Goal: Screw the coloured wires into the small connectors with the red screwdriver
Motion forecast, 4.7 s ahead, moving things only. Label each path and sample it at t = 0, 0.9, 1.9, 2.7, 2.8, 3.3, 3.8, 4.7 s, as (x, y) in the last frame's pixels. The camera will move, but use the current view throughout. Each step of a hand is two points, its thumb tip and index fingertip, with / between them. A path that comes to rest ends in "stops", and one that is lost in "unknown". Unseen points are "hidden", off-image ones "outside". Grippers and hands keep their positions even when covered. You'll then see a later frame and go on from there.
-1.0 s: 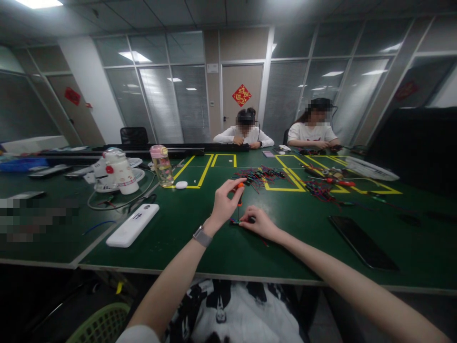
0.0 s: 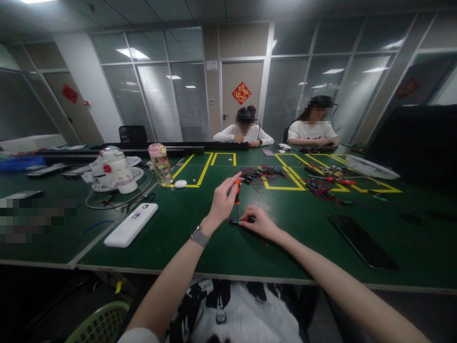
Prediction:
left hand: (238, 185)/(244, 173) (240, 185)/(248, 179) (245, 188)/(246, 180) (244, 187)/(249, 183) (246, 189)/(248, 184) (241, 185)/(246, 183) (239, 183)/(246, 179) (245, 187)/(247, 182)

